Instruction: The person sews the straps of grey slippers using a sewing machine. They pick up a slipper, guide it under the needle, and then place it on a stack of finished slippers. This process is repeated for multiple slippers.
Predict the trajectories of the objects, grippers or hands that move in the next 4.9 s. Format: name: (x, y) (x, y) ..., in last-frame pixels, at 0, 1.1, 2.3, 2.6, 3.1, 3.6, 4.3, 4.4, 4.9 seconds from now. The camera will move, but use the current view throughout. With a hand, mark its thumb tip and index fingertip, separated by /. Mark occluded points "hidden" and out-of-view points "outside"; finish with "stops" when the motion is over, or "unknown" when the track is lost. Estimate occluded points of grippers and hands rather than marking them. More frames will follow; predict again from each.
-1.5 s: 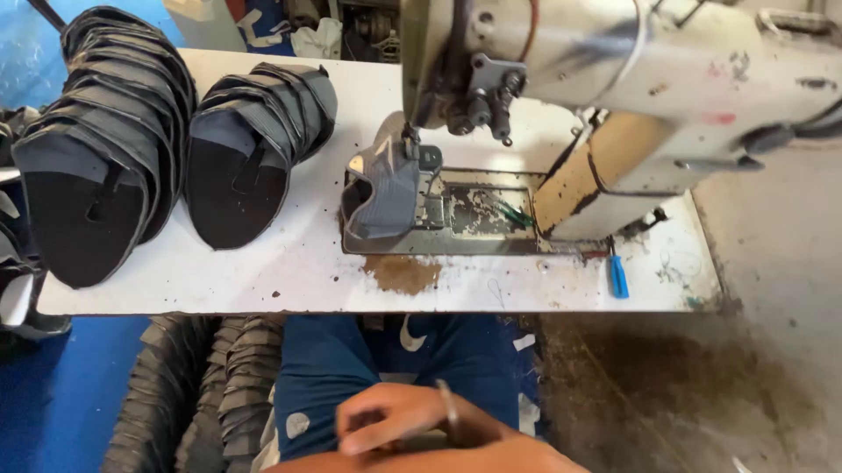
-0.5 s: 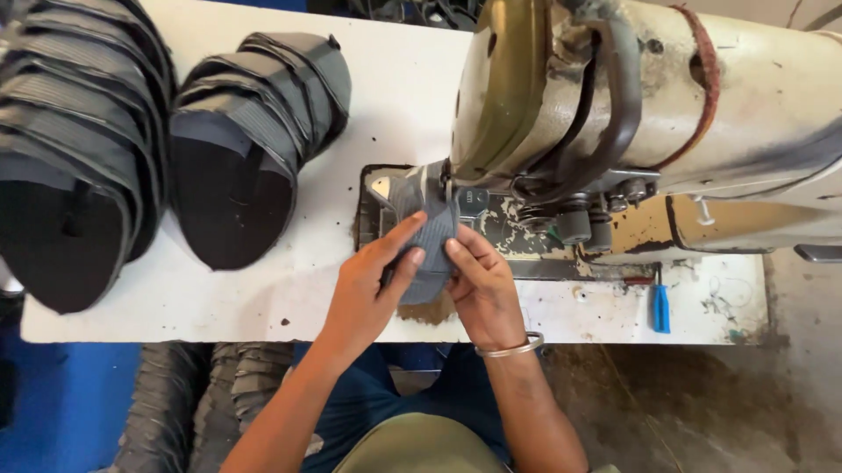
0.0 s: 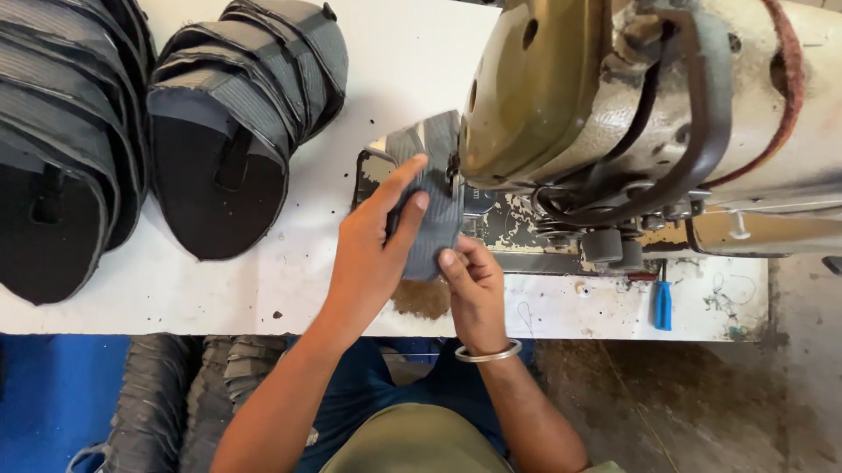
grey slipper upper: (428, 197) (417, 181) (396, 163) stops
grey slipper upper: (42, 210) (42, 210) (42, 210) (42, 210) (66, 272) (361, 298) (344, 279) (356, 247) (404, 186)
left hand: (425, 201)/(421, 159) (432, 190)/(425, 137) (398, 125)/(398, 98) (96, 147)/(12, 154) (173, 206)/(100, 201) (336, 376)/(337, 356) (428, 371)/(431, 340) (439, 332)/(428, 293) (448, 249)/(429, 198)
right hand: (447, 256)/(440, 242) (444, 262)/(437, 247) (432, 289)/(440, 287) (428, 288)/(437, 288) (425, 289)/(438, 289) (378, 363)/(373, 328) (436, 318)/(430, 300) (441, 283)/(436, 264) (462, 229)/(481, 222)

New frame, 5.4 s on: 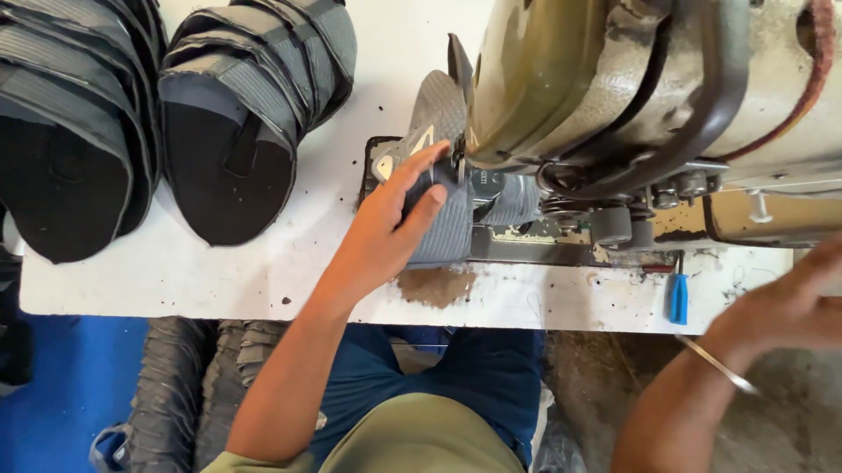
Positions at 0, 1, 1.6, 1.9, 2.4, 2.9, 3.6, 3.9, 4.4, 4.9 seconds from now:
grey slipper upper: (510, 200) (414, 7) outside outside hidden hidden hidden hidden hidden hidden
grey slipper upper: (432, 177) (433, 148) (431, 136) (435, 131) (444, 154) (440, 170) (454, 191) (446, 187) (439, 197) (437, 195)
left hand: (441, 195)/(443, 148) (453, 197)/(451, 143) (454, 191)/(451, 138) (455, 186)/(453, 134) (457, 189)/(459, 145) (451, 188)/(455, 150) (452, 199)/(454, 160) (448, 195)/(448, 156) (441, 243)/(436, 198) (434, 209)/(432, 166)
right hand: (829, 241)/(830, 248) (472, 192)/(481, 127) (521, 148)/(528, 128) (547, 165)/(546, 164) (460, 262)/(471, 268) (465, 264)/(477, 273) (468, 270)/(479, 279) (472, 257)/(478, 265) (479, 205)/(460, 191) (466, 225)/(457, 196)

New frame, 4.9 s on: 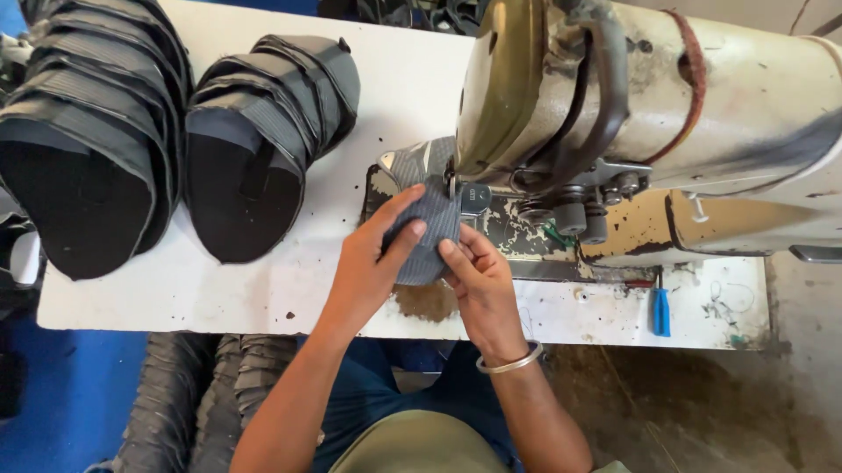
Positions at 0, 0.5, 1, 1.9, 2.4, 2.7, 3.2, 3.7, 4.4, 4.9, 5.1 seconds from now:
grey slipper upper: (424, 214) (429, 194) (425, 188) (419, 226) (428, 215) (429, 219) (415, 200) (421, 168) (448, 174) stops
grey slipper upper: (245, 181) (245, 181) (245, 181) (245, 181) (245, 181) (245, 181) (245, 181) (245, 181) (251, 182) (298, 355) (301, 352)
left hand: (421, 228)/(420, 192) (419, 207)/(411, 170) (428, 231)/(429, 187) (435, 224)/(408, 187) (437, 235)/(440, 204) (432, 235)/(433, 208) (435, 186)/(428, 140) (435, 171)/(434, 128) (317, 169)/(283, 145) (337, 400)/(328, 396) (338, 415)/(336, 398)
right hand: (450, 244)/(441, 219) (429, 262)/(427, 264) (445, 237)/(438, 236) (454, 225)/(443, 220) (466, 295)/(458, 293) (450, 305)/(451, 297) (436, 292)/(435, 298) (433, 296)/(432, 304) (438, 293)/(438, 301) (407, 339)/(416, 307) (363, 415)/(362, 373)

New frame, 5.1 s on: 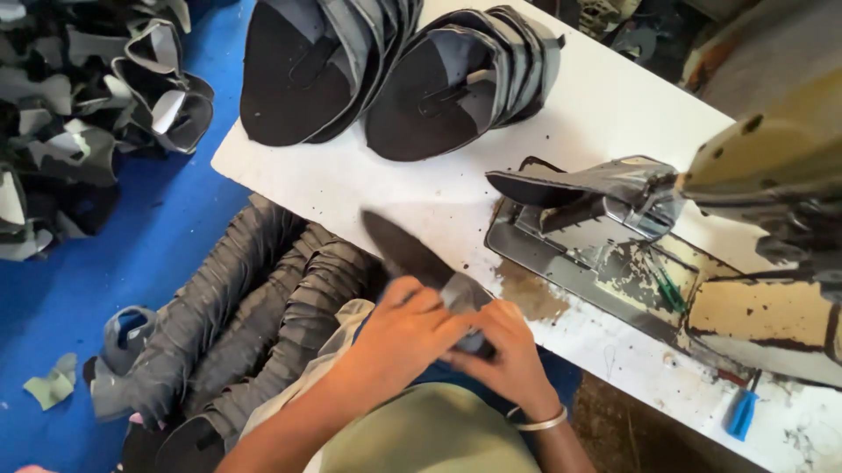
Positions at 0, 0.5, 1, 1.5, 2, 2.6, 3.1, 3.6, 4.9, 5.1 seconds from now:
grey slipper upper: (592, 187) (592, 187) (592, 187) (592, 187) (592, 187) (661, 134) (794, 45) hidden hidden hidden
grey slipper upper: (428, 276) (490, 270) (555, 203) (601, 186) (628, 182) (602, 179) (617, 175) (597, 224) (599, 192) (602, 194)
left hand: (449, 344)/(457, 328) (499, 349)/(501, 303) (599, 300)/(609, 256) (604, 223)/(616, 188) (628, 229)/(642, 191) (631, 233)/(651, 191) (594, 252)/(619, 218) (585, 238)/(605, 216) (594, 231)/(617, 189) (611, 223)/(630, 177)
right hand: (449, 359)/(464, 321) (518, 326)/(507, 316) (598, 265)/(599, 250) (725, 298)/(756, 299) outside (645, 213)/(664, 191) (674, 231)/(679, 228) (622, 251)/(612, 223) (609, 236)/(600, 225) (616, 241)/(605, 223)

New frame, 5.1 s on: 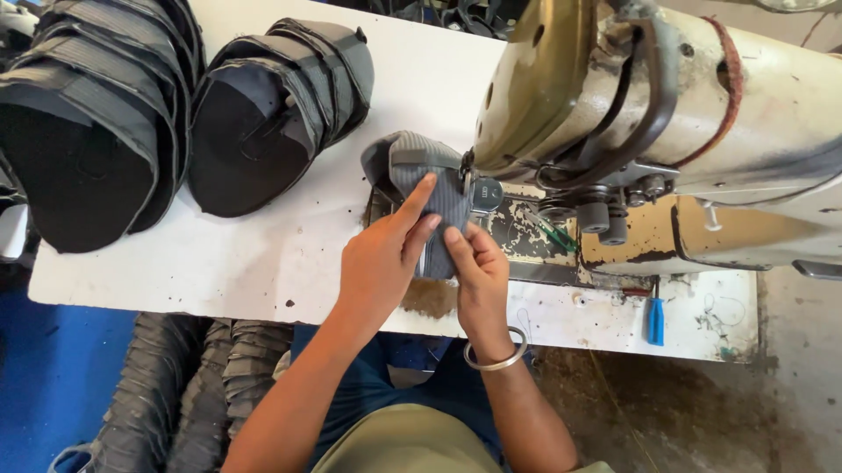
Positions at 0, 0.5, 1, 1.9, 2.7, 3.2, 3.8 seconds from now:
grey slipper upper: (424, 194) (422, 193) (416, 195) (418, 166) stops
grey slipper upper: (250, 135) (250, 135) (250, 135) (229, 136) (307, 345) (365, 302) (361, 291)
left hand: (435, 223)/(430, 175) (435, 190)/(415, 150) (428, 195)/(415, 159) (321, 129)/(287, 91) (345, 393)/(342, 382) (364, 362)/(324, 310) (392, 370)/(389, 339)
right hand: (454, 233)/(443, 218) (450, 242)/(440, 228) (456, 233)/(447, 224) (443, 273)/(445, 277) (401, 340)/(411, 299) (400, 338)/(402, 328) (418, 341)/(410, 331)

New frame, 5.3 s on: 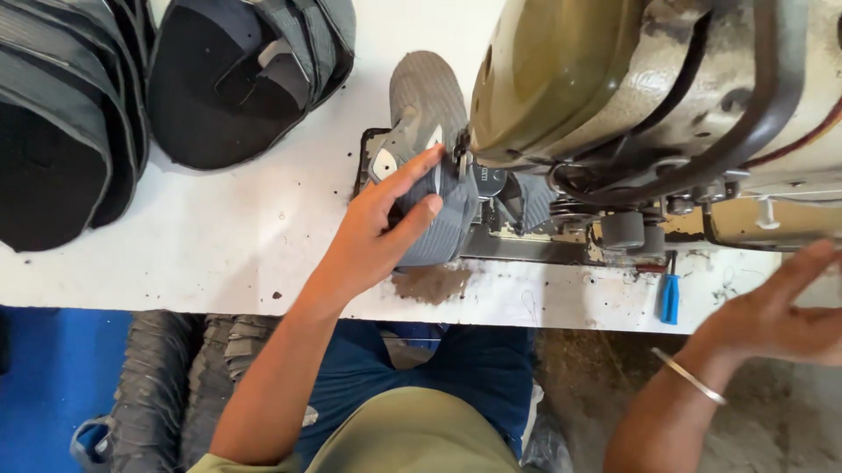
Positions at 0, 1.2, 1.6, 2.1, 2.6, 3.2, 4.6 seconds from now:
grey slipper upper: (526, 200) outside hidden hidden hidden hidden hidden
grey slipper upper: (425, 158) (438, 153) (435, 200) (436, 194) (439, 165) (428, 167) (415, 173)
left hand: (437, 204)/(439, 150) (445, 221)/(444, 171) (428, 256)/(430, 212) (427, 207)/(429, 159) (435, 160)/(436, 117) (428, 222)/(427, 175) (432, 188)/(415, 146)
right hand: (823, 244)/(836, 250) (544, 134)/(535, 143) (487, 208)/(468, 198) (474, 217)/(461, 192) (465, 216)/(459, 196) (457, 223)/(451, 203) (461, 194)/(446, 191)

